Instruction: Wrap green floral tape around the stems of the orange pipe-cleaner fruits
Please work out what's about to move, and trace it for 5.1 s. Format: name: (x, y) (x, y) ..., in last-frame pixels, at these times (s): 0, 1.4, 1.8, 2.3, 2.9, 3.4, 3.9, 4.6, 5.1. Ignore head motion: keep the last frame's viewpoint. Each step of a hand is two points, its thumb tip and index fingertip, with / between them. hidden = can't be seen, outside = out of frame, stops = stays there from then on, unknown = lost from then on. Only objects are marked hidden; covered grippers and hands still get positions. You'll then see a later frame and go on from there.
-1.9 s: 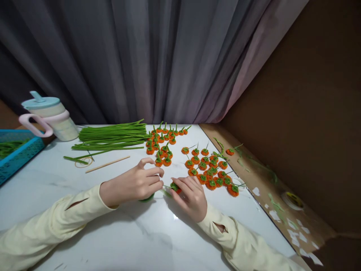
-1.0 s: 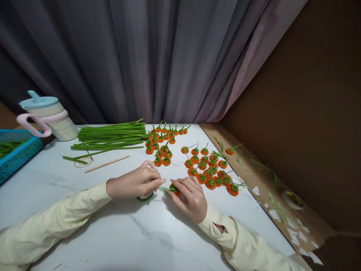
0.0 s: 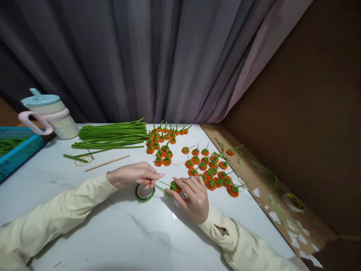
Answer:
orange pipe-cleaner fruit with green stem: (175, 187) (205, 135) (202, 143) (198, 146) stops
left hand: (169, 179)/(151, 190) (214, 129)/(206, 128) (213, 135)/(208, 135) (209, 137)/(205, 134) (210, 128)/(204, 126) (145, 175)/(136, 185) (138, 212)/(151, 202) (136, 211)/(150, 198) (143, 204)/(137, 202)
right hand: (170, 188)/(173, 180) (220, 251)/(204, 240) (223, 252)/(205, 243) (216, 247)/(202, 243) (216, 246)/(202, 243) (214, 241)/(204, 246) (174, 228)/(169, 209) (177, 219)/(168, 205) (172, 215)/(171, 195)

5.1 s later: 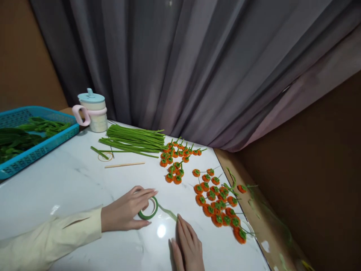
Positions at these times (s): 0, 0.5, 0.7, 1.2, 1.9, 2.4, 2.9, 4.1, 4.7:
green floral tape roll: (148, 208) (152, 201) (152, 197) (157, 192) (161, 188) (166, 194) (172, 201) stops
orange pipe-cleaner fruit with green stem: (169, 178) (169, 178) (169, 178) (169, 178) (168, 173) (155, 168) (158, 168) (157, 180) (158, 182)
left hand: (149, 220)/(143, 215) (148, 208)/(151, 204) (145, 203)/(151, 199) (145, 189)/(158, 190) (174, 177)/(174, 178) (163, 168)/(163, 168) (161, 171)/(165, 166) (158, 185)/(160, 179) (158, 186)/(164, 179)
right hand: (172, 241)/(177, 219) (169, 232)/(167, 219) (172, 232)/(169, 214) (161, 216)/(151, 208) (147, 211)/(146, 208) (159, 187)/(157, 187) (161, 179)/(160, 175) (165, 178)/(166, 177) (162, 179)/(164, 180)

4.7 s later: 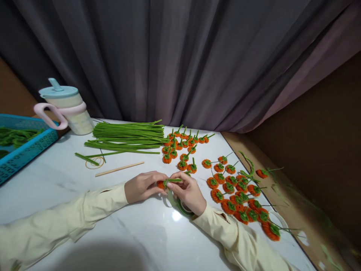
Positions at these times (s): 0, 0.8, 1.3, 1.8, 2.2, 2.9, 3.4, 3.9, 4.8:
left hand: (163, 191)/(170, 181) (163, 193)/(168, 185) (164, 192)/(169, 185) (163, 192)/(168, 186) (163, 194)/(168, 185) (162, 191)/(168, 183) (163, 191)/(167, 185) (162, 190)/(165, 185) (166, 190)/(162, 192)
right hand: (167, 183)/(170, 182) (167, 183)/(169, 183) (168, 184)/(169, 184) (168, 185)/(171, 179) (170, 185)/(165, 186) (170, 184)/(167, 184) (168, 183)/(167, 185) (165, 185)/(168, 184) (172, 193)/(165, 189)

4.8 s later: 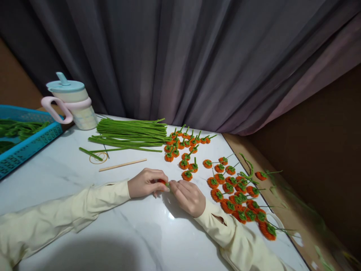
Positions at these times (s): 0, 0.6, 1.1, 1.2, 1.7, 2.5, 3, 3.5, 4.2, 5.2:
orange pipe-cleaner fruit with green stem: (162, 182) (162, 185) (163, 182) (163, 184) (163, 188) (163, 193) (164, 192) (163, 192) (162, 187) (160, 188)
left hand: (169, 187)/(165, 189) (170, 187)/(165, 185) (167, 174)/(171, 174) (163, 193)/(172, 182) (163, 187)/(169, 191) (164, 189)/(168, 198) (160, 187)/(164, 200) (162, 188)/(169, 197) (163, 195)/(163, 186) (159, 197)/(167, 191)
right hand: (174, 191)/(168, 186) (175, 192)/(168, 185) (168, 186)/(169, 190) (167, 189)/(170, 191) (171, 191)/(169, 190) (172, 192)/(170, 191) (170, 192)/(169, 190) (166, 194)/(170, 191) (170, 190)/(167, 193) (166, 192)/(166, 194)

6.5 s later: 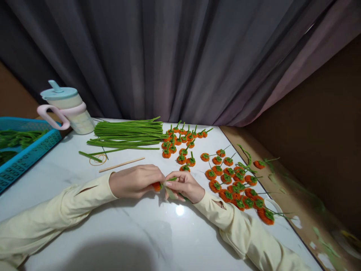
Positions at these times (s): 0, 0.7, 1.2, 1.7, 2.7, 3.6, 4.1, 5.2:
orange pipe-cleaner fruit with green stem: (158, 186) (157, 185) (159, 177) (160, 171) (161, 177) (162, 182) (161, 182) (160, 180)
left hand: (158, 185)/(162, 189) (159, 184)/(161, 188) (159, 174)/(162, 175) (159, 176)/(162, 165) (155, 182)/(166, 176) (158, 186)/(171, 182) (157, 186)/(170, 180) (157, 186)/(164, 178)
right hand: (166, 183)/(165, 185) (164, 186)/(164, 185) (164, 180)/(166, 180) (170, 173)/(176, 171) (166, 176)/(171, 168) (166, 182)/(168, 170) (167, 179)/(165, 179) (168, 178)/(164, 176)

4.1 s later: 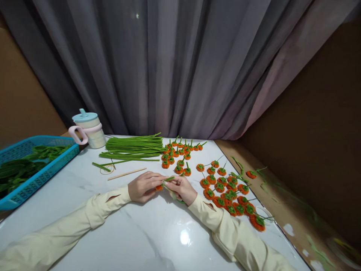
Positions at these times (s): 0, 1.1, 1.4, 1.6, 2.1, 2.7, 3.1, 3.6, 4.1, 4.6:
right hand: (164, 182)/(163, 184) (165, 182)/(162, 181) (165, 181)/(164, 177) (165, 180)/(166, 178) (164, 181)/(167, 183) (164, 183)/(166, 182) (163, 183)/(166, 183) stops

